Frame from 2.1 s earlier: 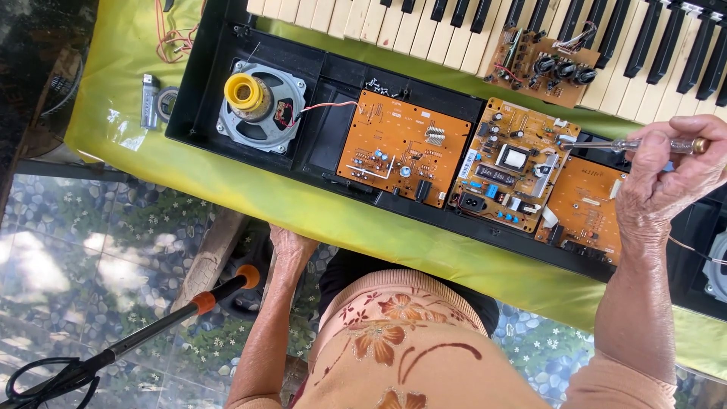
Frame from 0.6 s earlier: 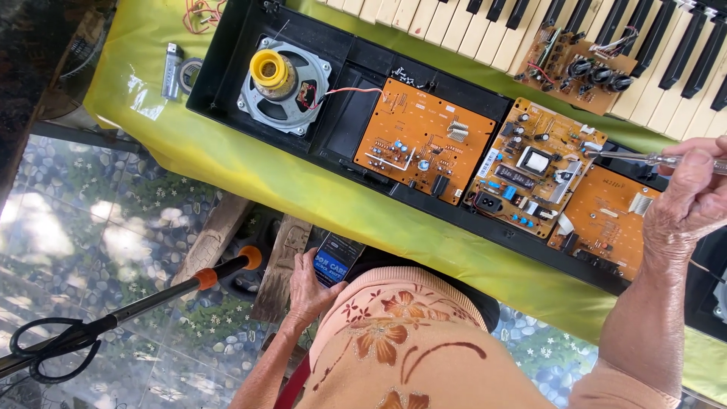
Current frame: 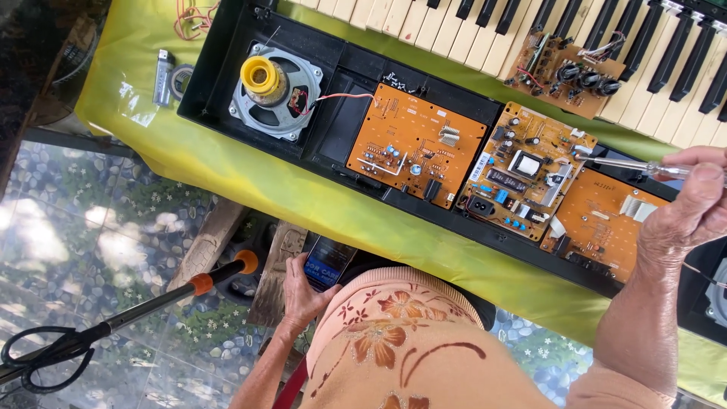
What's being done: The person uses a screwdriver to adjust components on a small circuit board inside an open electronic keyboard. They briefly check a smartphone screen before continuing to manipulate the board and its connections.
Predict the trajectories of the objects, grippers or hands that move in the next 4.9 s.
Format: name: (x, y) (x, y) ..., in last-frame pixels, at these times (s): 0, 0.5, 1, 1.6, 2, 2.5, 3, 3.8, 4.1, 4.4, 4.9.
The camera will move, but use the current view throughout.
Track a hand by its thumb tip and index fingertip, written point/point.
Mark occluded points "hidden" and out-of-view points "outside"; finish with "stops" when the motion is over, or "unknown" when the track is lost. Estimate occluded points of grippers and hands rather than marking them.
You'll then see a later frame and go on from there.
clear-handled tester screwdriver: (650, 168) (645, 165) (637, 166) (516, 233) (433, 279) (413, 270) (397, 263) (407, 259) (403, 261) (402, 260) (397, 261)
smartphone: (327, 261) (294, 269) (278, 263) (331, 239) (335, 237) (338, 237) (338, 238) (338, 236) (338, 242) (325, 248) (292, 257)
left hand: (339, 283)/(307, 255) (313, 293)/(271, 280) (305, 284)/(248, 274) (347, 267)/(296, 245) (355, 267)/(304, 241) (344, 266)/(305, 242) (356, 270)/(304, 241) (360, 270)/(306, 238) (356, 275)/(303, 244) (343, 282)/(289, 254) (316, 287)/(261, 267)
right hand: (715, 171)/(690, 154) (704, 171)/(665, 154) (696, 162)/(658, 154) (715, 239)/(684, 248) (417, 285)/(398, 247) (394, 271)/(368, 223) (398, 266)/(369, 219) (405, 266)/(380, 218) (399, 268)/(374, 220) (397, 268)/(371, 221) (397, 268)/(367, 226)

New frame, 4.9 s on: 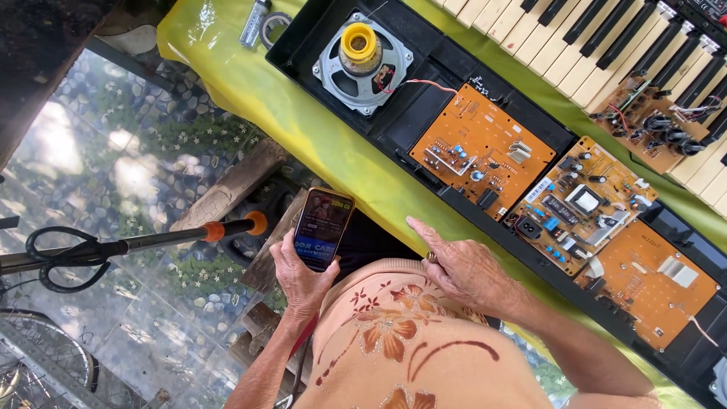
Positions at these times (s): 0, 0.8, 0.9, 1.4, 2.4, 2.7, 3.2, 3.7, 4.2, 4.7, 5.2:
clear-handled tester screwdriver: (433, 258) hidden hidden hidden hidden hidden hidden hidden outside outside outside
smartphone: (321, 228) (338, 225) (338, 223) (343, 212) hidden hidden hidden hidden hidden hidden hidden
left hand: (336, 263)/(292, 229) (347, 261)/(310, 222) (349, 259)/(313, 220) (357, 239)/(322, 199) (360, 163)/(323, 130) (356, 164)/(320, 130) (353, 165)/(315, 131) (357, 179)/(326, 139) (328, 167)/(307, 154) (581, 163)/(613, 116) (607, 147)/(679, 73)
right hand: (431, 265)/(413, 217) (401, 268)/(385, 234) (399, 269)/(382, 233) (405, 271)/(385, 228) (410, 264)/(390, 227) (413, 265)/(393, 229) (412, 263)/(393, 227) (445, 265)/(429, 223) outside outside outside

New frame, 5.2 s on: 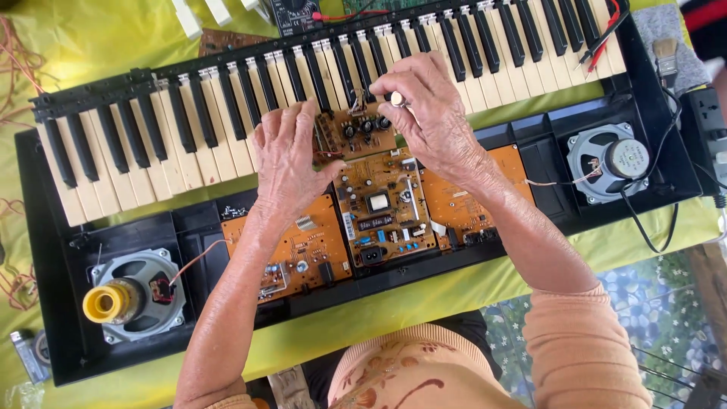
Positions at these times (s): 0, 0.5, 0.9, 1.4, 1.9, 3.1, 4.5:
clear-handled tester screwdriver: (395, 99) (400, 121) (390, 111) (398, 128) (390, 135) (380, 148) (381, 153)
small brown circuit board with three knobs: (353, 132) (353, 133) (349, 135) (352, 135) (352, 144) (351, 147) (349, 150)
left hand: (344, 164)/(312, 101) (339, 167)/(318, 108) (340, 163)/(320, 108) (335, 168)/(322, 108) (329, 175)/(324, 122) (331, 176)/(325, 130) (330, 180)/(328, 135)
right hand: (377, 104)/(378, 89) (381, 126)/(382, 108) (388, 143)/(389, 123) (401, 144)/(402, 126) (392, 146)/(393, 134) (373, 148)/(377, 141) (366, 155)/(371, 146)

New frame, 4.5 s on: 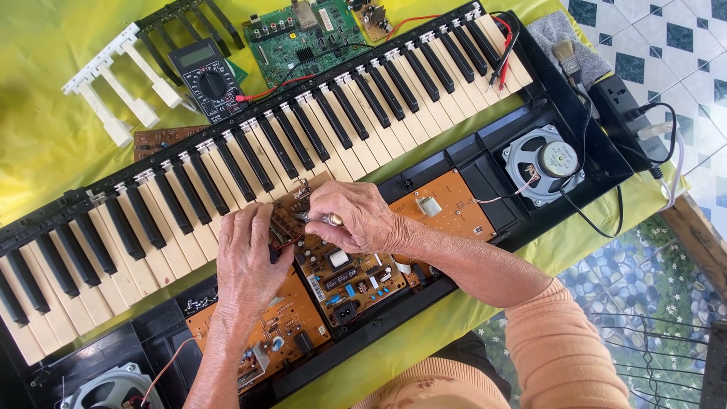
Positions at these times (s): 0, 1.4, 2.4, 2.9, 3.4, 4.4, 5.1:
clear-handled tester screwdriver: (319, 218) (342, 200) (327, 201) (330, 199) (329, 197) (339, 193) (340, 190)
left hand: (286, 246)/(271, 208) (286, 246)/(271, 207) (286, 245)/(272, 207) (286, 246)/(272, 207) (291, 252)/(270, 206) (301, 242)/(269, 198) (300, 242)/(269, 198)
right hand: (306, 224)/(308, 215) (329, 200)/(331, 196) (333, 206)/(329, 204) (333, 207)/(330, 204) (335, 199)/(335, 198) (337, 192)/(343, 188) (336, 189)/(339, 182)

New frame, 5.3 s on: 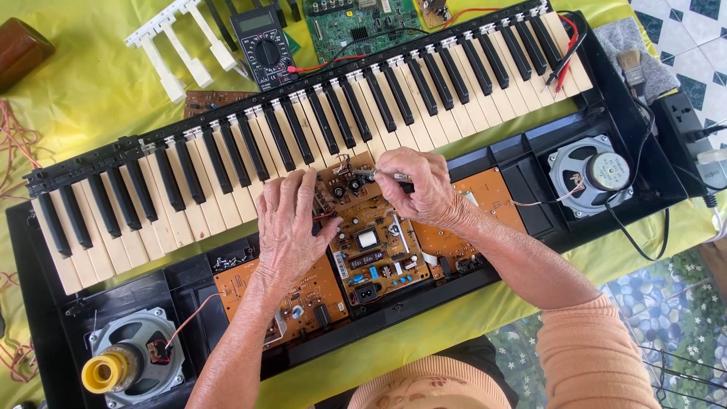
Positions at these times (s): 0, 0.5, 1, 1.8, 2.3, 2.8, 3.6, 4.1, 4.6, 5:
clear-handled tester screwdriver: (382, 175) (387, 175) (382, 180) (358, 156) (393, 160) (377, 180) (368, 180) (408, 206) (413, 208) (420, 217)
left hand: (334, 220)/(313, 171) (334, 221)/(315, 169) (336, 219)/(322, 170) (337, 218)/(321, 169) (335, 218)/(319, 168) (334, 219)/(320, 168) (334, 219)/(319, 168) (337, 215)/(320, 168) (340, 215)/(309, 172) (351, 225)/(316, 178)
right hand: (378, 173)/(382, 165) (383, 172)/(388, 163) (377, 179)/(380, 174) (350, 158)/(350, 137) (378, 160)/(386, 151) (363, 176)/(363, 172) (357, 177)/(355, 172) (415, 213)/(418, 205) (425, 221)/(424, 211) (432, 230)/(433, 220)

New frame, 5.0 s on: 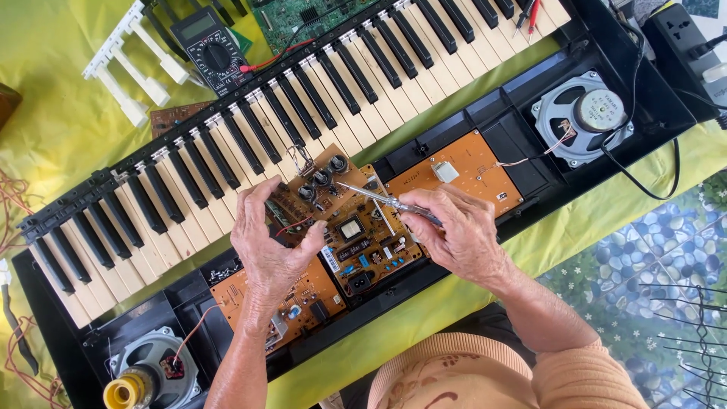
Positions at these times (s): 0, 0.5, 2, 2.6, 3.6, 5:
clear-handled tester screwdriver: (391, 201) (420, 171) (330, 245) (369, 287) (373, 277) (367, 272)
small brown circuit board with three knobs: (309, 193) (340, 245) (294, 328) (271, 325) (293, 297) (276, 332)
left hand: (324, 221)/(279, 180) (350, 282)/(303, 229) (313, 355)/(238, 311) (292, 341)/(222, 309) (320, 331)/(270, 311) (311, 345)/(233, 308)
right hand: (405, 213)/(405, 203) (442, 206)/(418, 188) (358, 267)/(335, 253) (401, 294)/(380, 275) (392, 276)/(385, 264) (371, 260)/(366, 261)

